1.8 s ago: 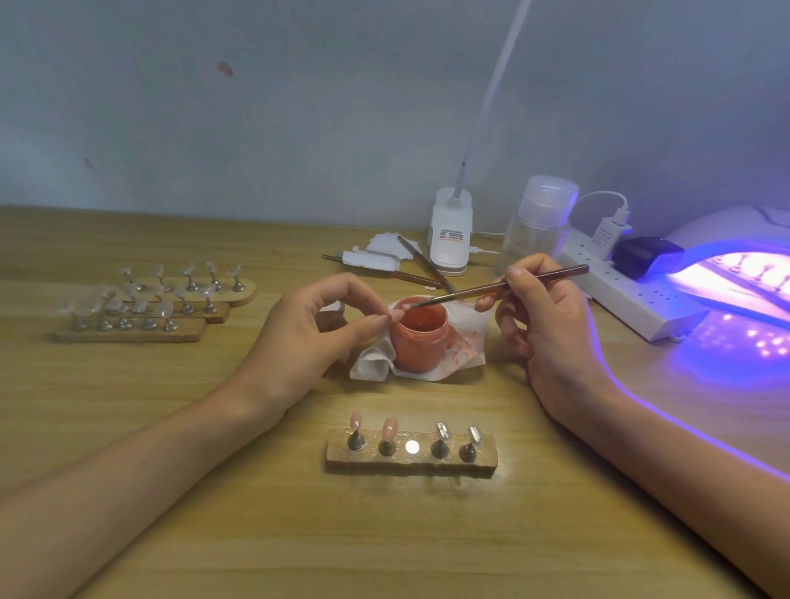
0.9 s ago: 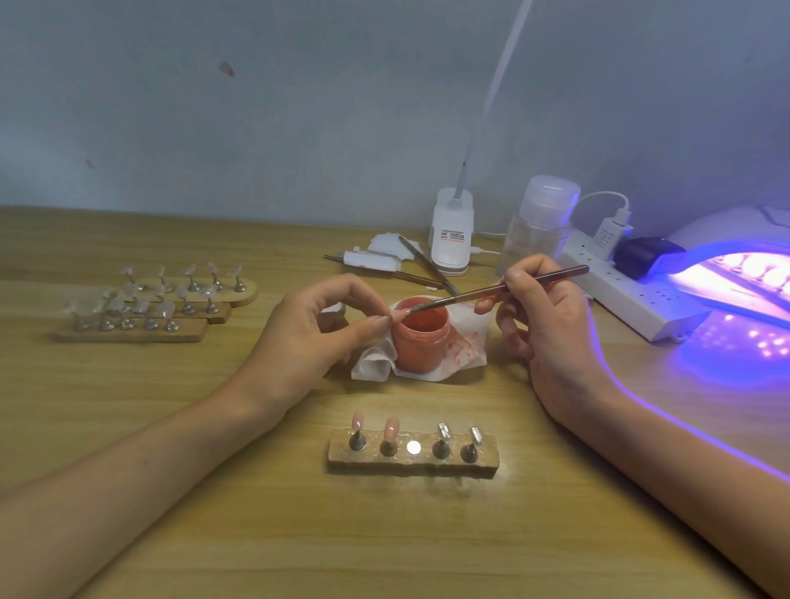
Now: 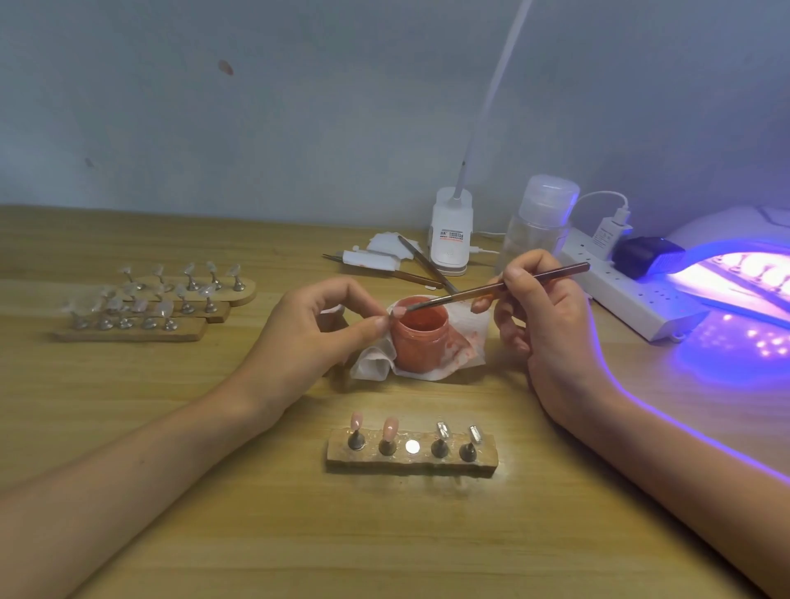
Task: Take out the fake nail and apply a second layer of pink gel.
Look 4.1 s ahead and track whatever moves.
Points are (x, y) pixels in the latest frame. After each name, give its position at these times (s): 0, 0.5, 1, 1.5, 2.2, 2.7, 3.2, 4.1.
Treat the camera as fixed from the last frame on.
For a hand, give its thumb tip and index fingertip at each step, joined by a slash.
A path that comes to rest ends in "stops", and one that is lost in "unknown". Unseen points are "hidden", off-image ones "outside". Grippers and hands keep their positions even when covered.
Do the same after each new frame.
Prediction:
thin copper nail brush: (499, 287) (506, 284) (522, 288) (549, 288) (493, 288) (496, 290) (539, 282) (560, 278)
fake nail on metal stand: (396, 314) (394, 313) (396, 314) (394, 318) (396, 312) (394, 312) (393, 313) (375, 294)
left hand: (392, 323)/(384, 325) (392, 325)/(384, 327) (392, 321)/(387, 324) (398, 322)/(387, 320) (388, 322)/(385, 323) (387, 319)/(387, 322) (389, 319)/(389, 323) (380, 307)/(378, 304)
right hand: (508, 261)/(509, 277) (516, 257)/(518, 274) (534, 264)/(537, 280) (549, 277)/(552, 274) (507, 261)/(508, 284) (506, 264)/(507, 284) (550, 259)/(554, 277) (571, 269)/(577, 270)

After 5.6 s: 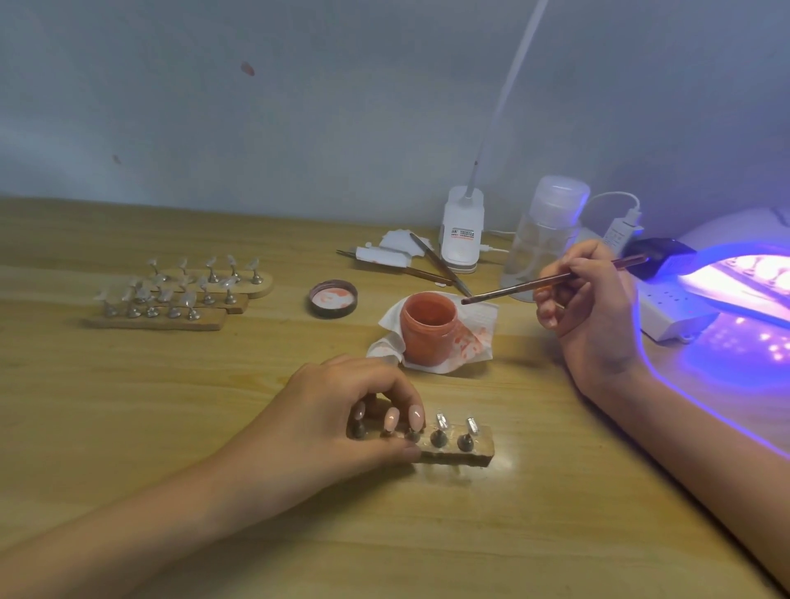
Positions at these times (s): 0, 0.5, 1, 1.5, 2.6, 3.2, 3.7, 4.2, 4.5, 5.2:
thin copper nail brush: (553, 280) (550, 280) (514, 259) (483, 268) (510, 284) stops
fake nail on metal stand: (439, 432) (437, 432) (414, 341) (388, 278) (406, 307) stops
left hand: (424, 455)/(418, 429) (441, 441)/(434, 428) (438, 354)/(433, 342) (396, 294)/(392, 283) (399, 317)/(397, 311) (398, 312)/(396, 310) (400, 316)/(393, 313) (400, 315)/(393, 314) (400, 315)/(393, 314) (402, 315)/(399, 311)
right hand: (565, 260)/(567, 267) (562, 260)/(564, 268) (511, 230)/(522, 251) (468, 252)/(482, 270) (523, 260)/(523, 280) (517, 261)/(511, 280) stops

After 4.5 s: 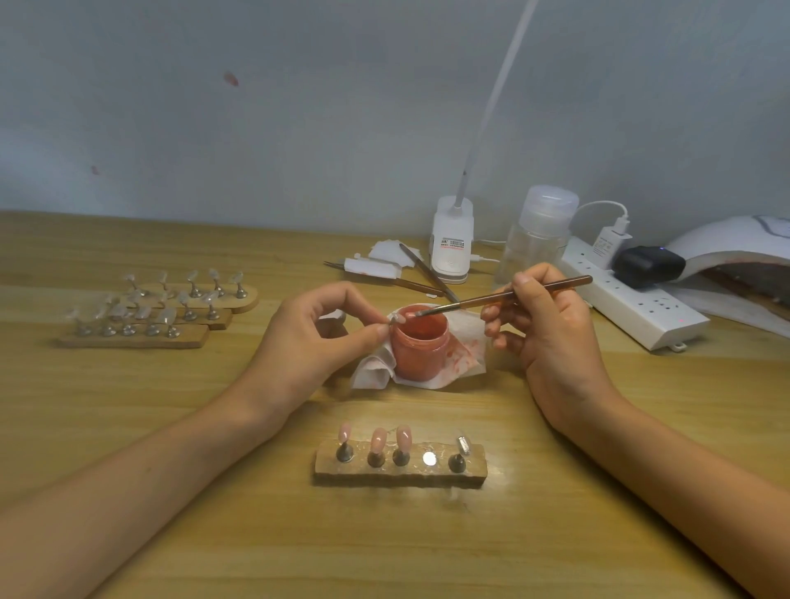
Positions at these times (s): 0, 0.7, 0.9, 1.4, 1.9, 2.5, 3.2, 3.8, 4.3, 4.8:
fake nail on metal stand: (396, 320) (394, 321) (396, 322) (397, 321) (397, 321) (396, 320) (397, 321) (398, 322) (374, 306) (389, 313)
left hand: (390, 329)/(382, 328) (391, 329)/(389, 325) (390, 327)/(388, 323) (387, 326)/(388, 321) (387, 327)/(388, 322) (387, 328)/(385, 324) (387, 330)/(380, 329) (392, 328)/(385, 326) (367, 304)/(376, 306) (382, 316)/(385, 314)

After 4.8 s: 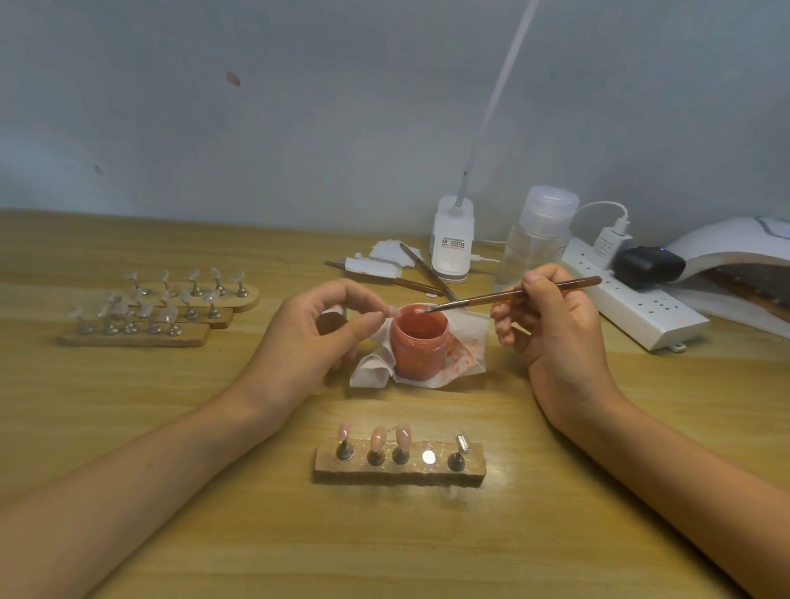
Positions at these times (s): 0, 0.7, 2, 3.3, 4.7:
left hand: (382, 315)/(385, 313) (389, 325)/(389, 321) stops

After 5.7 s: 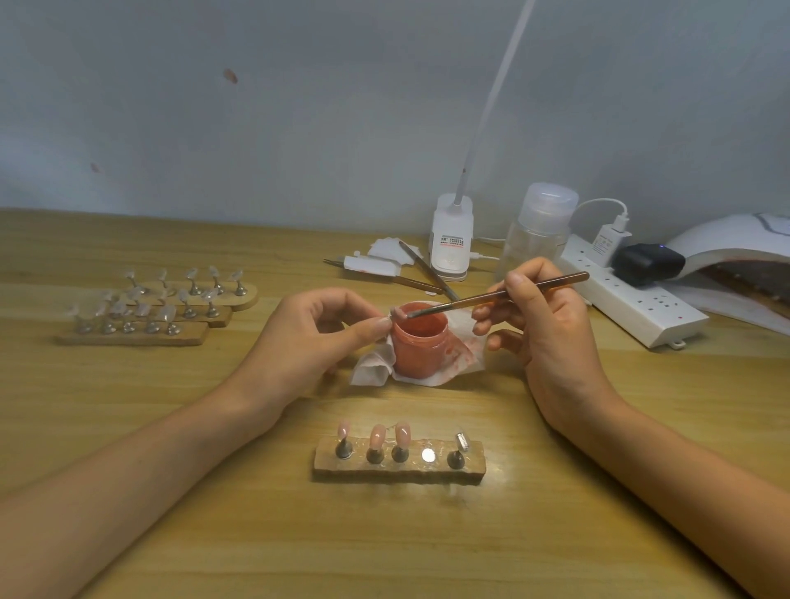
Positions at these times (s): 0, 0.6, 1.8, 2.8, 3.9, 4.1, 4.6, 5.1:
thin copper nail brush: (497, 295) (541, 289) (492, 294) (495, 290) (496, 293) (505, 290) (518, 293) (545, 285)
right hand: (506, 268)/(499, 284) (549, 262)/(551, 279) (511, 266)/(508, 286) (512, 259)/(506, 285) (508, 264)/(503, 286) (519, 260)/(514, 282) (533, 259)/(528, 282) (553, 261)/(546, 266)

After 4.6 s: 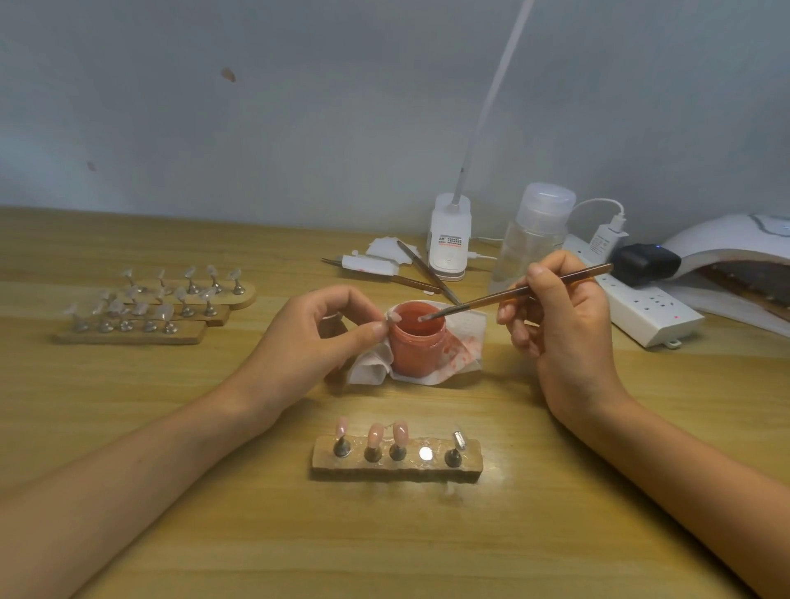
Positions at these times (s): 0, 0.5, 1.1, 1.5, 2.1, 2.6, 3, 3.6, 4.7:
thin copper nail brush: (516, 293) (542, 284) (559, 286) (526, 284) (525, 283) (523, 283) (523, 283) (523, 283) (480, 273)
fake nail on metal stand: (393, 319) (392, 322) (377, 307) (372, 301) (386, 318) (462, 406) (450, 459) (428, 445) (428, 445)
fake nail on metal stand: (456, 451) (456, 451) (456, 451) (456, 451) (456, 451) (456, 451) (456, 451) (456, 450) (367, 276)
left hand: (389, 326)/(384, 329) (388, 328)/(385, 328) (371, 312)/(381, 310) (370, 317)/(374, 305) (385, 317)/(382, 317) (475, 430)/(475, 416) (464, 469)/(459, 455) (468, 467)/(456, 434) (377, 289)/(376, 286)
right hand: (530, 259)/(526, 282) (551, 261)/(543, 266) (575, 268)/(571, 273) (542, 265)/(540, 270) (541, 258)/(531, 268) (542, 258)/(531, 269) (541, 259)/(531, 270) (540, 258)/(528, 271) (464, 247)/(466, 266)

